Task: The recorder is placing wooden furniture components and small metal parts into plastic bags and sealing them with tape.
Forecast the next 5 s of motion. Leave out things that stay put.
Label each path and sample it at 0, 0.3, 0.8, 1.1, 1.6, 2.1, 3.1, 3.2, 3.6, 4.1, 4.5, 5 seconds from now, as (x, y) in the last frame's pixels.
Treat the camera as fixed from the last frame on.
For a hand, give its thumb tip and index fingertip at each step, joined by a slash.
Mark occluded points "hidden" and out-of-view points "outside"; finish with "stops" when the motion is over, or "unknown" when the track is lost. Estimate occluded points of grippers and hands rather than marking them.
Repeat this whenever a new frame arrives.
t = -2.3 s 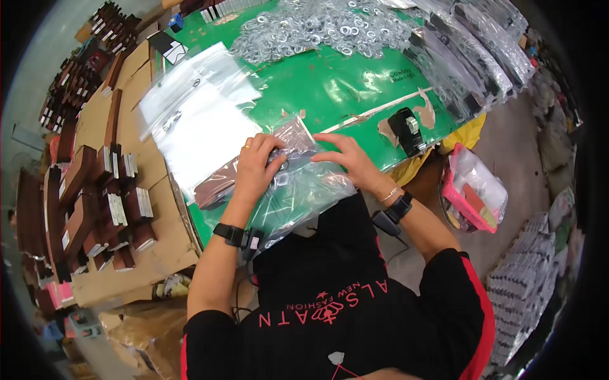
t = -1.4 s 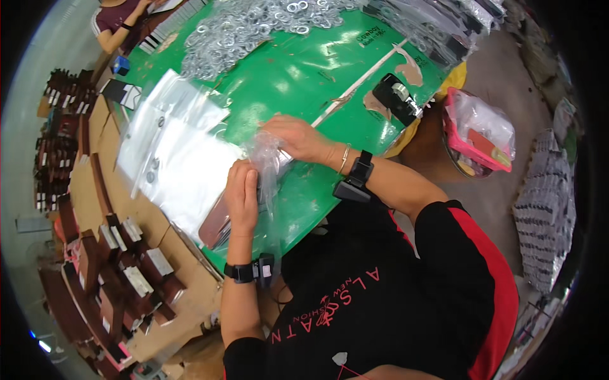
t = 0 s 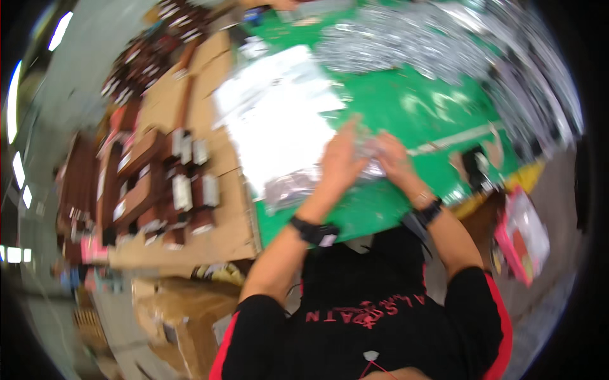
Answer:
wooden parts in clear plastic bag: (322, 177) (332, 177) (343, 176) (326, 179) (332, 174) (342, 171) stops
left hand: (366, 158)/(356, 118) (371, 150)/(369, 142) (382, 145)/(378, 146) (363, 139)/(358, 146) (360, 139)/(356, 147) (377, 147)/(369, 146) (379, 151)/(374, 157) (380, 151)/(375, 157) (383, 157)/(378, 159) stops
right hand: (373, 154)/(368, 148) (386, 154)/(381, 145) (394, 145)/(393, 142) (370, 140)/(373, 139) (369, 135)/(376, 138) (388, 146)/(392, 142) (413, 152)/(416, 151) (420, 165)/(430, 164) (397, 178)/(413, 169) (399, 171)/(404, 170) (393, 167)/(398, 164) (397, 162)/(394, 147)

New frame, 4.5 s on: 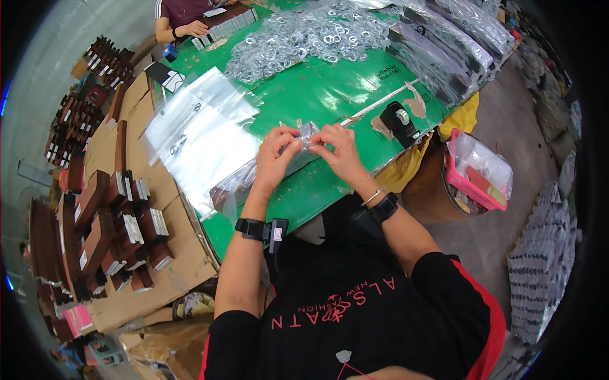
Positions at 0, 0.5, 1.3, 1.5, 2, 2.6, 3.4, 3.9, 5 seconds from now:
wooden parts in clear plastic bag: (265, 167) (266, 171) (266, 176) (263, 177) (264, 175) (321, 154) (359, 135) (364, 140) (277, 193)
strip of clear tape: hidden hidden hidden hidden hidden hidden (416, 153) (400, 145) (322, 153)
left hand: (298, 145)/(294, 151) (299, 143)/(293, 151) (299, 140)/(289, 142) (293, 140)/(284, 139) (300, 168)/(294, 147) (339, 154)/(340, 132) (378, 137)/(382, 117) (383, 146)/(388, 126) (312, 177)/(320, 167)
right hand: (310, 149)/(313, 146) (312, 145)/(305, 133) (306, 139)/(304, 136) (303, 141)/(301, 137) (302, 135)/(302, 129) (396, 138)/(411, 123) (419, 157)/(418, 150) (401, 149)/(400, 150) (323, 153)/(327, 156)

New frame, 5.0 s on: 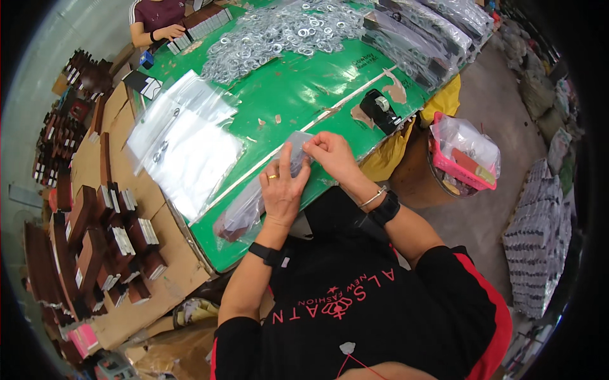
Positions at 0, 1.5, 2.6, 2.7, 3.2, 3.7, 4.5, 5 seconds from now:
wooden parts in clear plastic bag: (262, 190) (265, 177) (249, 182) (249, 181) (260, 188) (290, 136) stops
left hand: (296, 170)/(302, 160) (292, 168)/(281, 150) (210, 209)/(209, 196) (209, 209)/(210, 198) (215, 212)/(222, 215) (272, 183)/(266, 174) (267, 188)/(258, 175) (267, 186)/(259, 173)
right hand: (304, 146)/(309, 149) (307, 158)/(317, 138) (291, 164)/(269, 129) (292, 164)/(269, 129) (302, 167)/(285, 132) (333, 117)/(312, 93) (377, 122)/(391, 103) (386, 110)/(393, 102)

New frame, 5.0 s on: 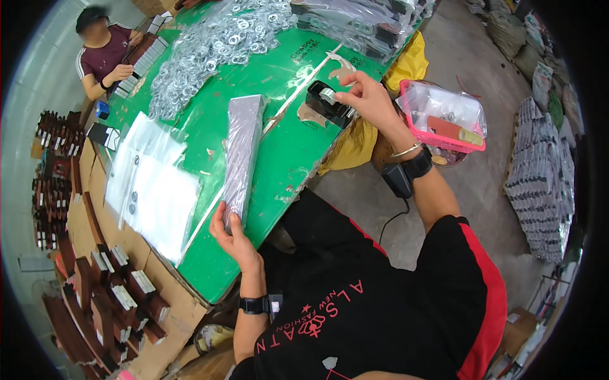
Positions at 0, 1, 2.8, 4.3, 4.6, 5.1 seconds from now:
wooden parts in clear plastic bag: (242, 155) (238, 160) (246, 157) (234, 161) (263, 145) outside
strip of clear tape: (350, 111) (351, 117) (257, 203) hidden hidden hidden
left hand: (232, 215)/(222, 203) (233, 217)/(222, 206) (242, 211)/(232, 196) (225, 217)/(223, 203) (236, 217)/(265, 206) (281, 197)/(297, 183)
right hand: (337, 100)/(345, 87) (355, 127)/(361, 128) (257, 206)/(262, 191) (267, 200)/(265, 183) (285, 178)/(262, 158) (357, 33)/outside

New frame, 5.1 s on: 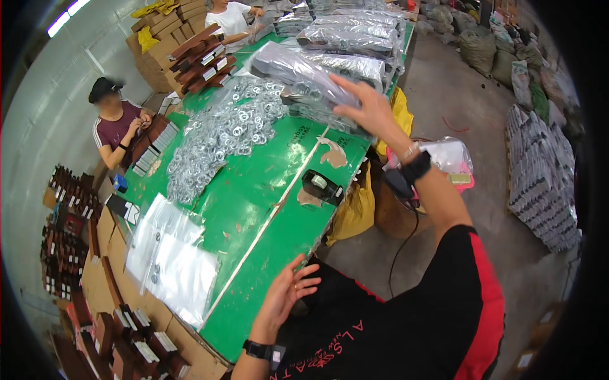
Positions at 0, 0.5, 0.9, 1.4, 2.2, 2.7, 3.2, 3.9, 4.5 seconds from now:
wooden parts in clear plastic bag: (304, 76) (326, 85) (304, 82) hidden hidden hidden (314, 115) stops
thin clear plastic sheet: hidden hidden hidden hidden outside hidden (226, 324) (243, 273) (256, 272)
left hand: (289, 269)/(302, 256) (273, 285)/(280, 273) (264, 287)/(271, 274) (166, 371)/(167, 362) outside unknown
right hand: (335, 119)/(335, 82) (344, 101)/(338, 81) (332, 102)/(323, 79) (263, 254)/(251, 253) (242, 299)/(231, 300) (234, 353)/(210, 348) (214, 308)/(207, 308) (239, 252)/(226, 241) (173, 324)/(165, 318)

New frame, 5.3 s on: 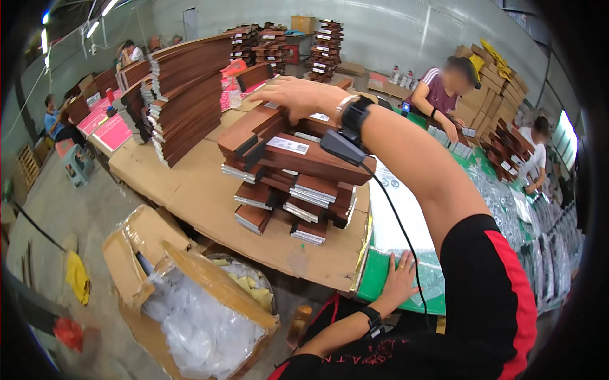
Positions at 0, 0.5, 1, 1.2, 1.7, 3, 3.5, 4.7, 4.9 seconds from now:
thin clear plastic sheet: (423, 275) (421, 280) (421, 281) (414, 281) (411, 284) (399, 279) (419, 252) (407, 277) (407, 277)
brown wooden piece with white label: (271, 109) (287, 94) (459, 244) (434, 255) (419, 265) (437, 244) (471, 240) (419, 270) (420, 269)
brown notched wooden piece: (276, 123) (289, 111) (451, 253) (426, 264) (413, 274) (412, 280) stops
left hand: (418, 290)/(413, 260) (412, 292)/(408, 261) (411, 290)/(415, 260) (410, 307)/(413, 286) (397, 304)/(406, 297) (394, 222)/(392, 215) (417, 240)/(414, 229) (399, 225)/(398, 218) (392, 235)/(389, 227)
right hand: (290, 121)/(249, 104) (319, 111)/(301, 89) (461, 267)/(467, 244) (438, 270)/(444, 252) (420, 280)/(425, 257) (445, 269)/(454, 246) (466, 269)/(476, 254) (417, 287)/(425, 261) (416, 288)/(425, 260)

